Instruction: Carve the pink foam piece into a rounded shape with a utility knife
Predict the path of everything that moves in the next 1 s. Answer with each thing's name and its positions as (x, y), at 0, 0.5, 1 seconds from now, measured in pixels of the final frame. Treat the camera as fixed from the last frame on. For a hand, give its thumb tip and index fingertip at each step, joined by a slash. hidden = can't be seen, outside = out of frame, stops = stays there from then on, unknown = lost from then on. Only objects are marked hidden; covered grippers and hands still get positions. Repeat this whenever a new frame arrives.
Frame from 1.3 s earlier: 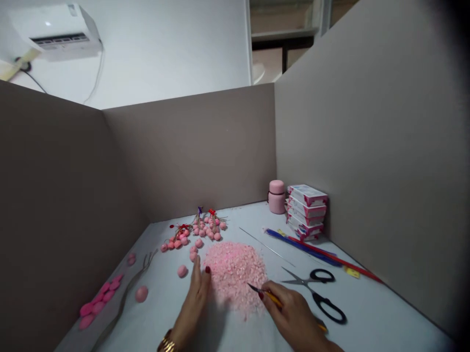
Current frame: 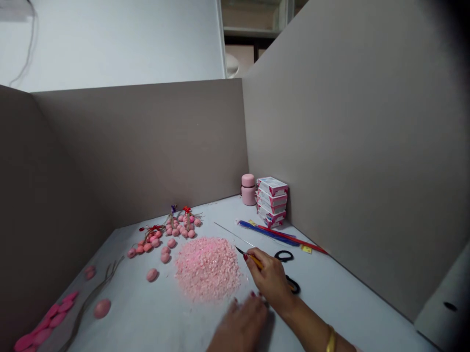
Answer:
yellow utility knife: (260, 265) (255, 269) (255, 278)
left hand: (268, 340)/(273, 313) (202, 333)/(212, 322) (110, 297)/(116, 290)
right hand: (247, 254)/(245, 261) (243, 261)/(242, 268) (239, 268)/(238, 273)

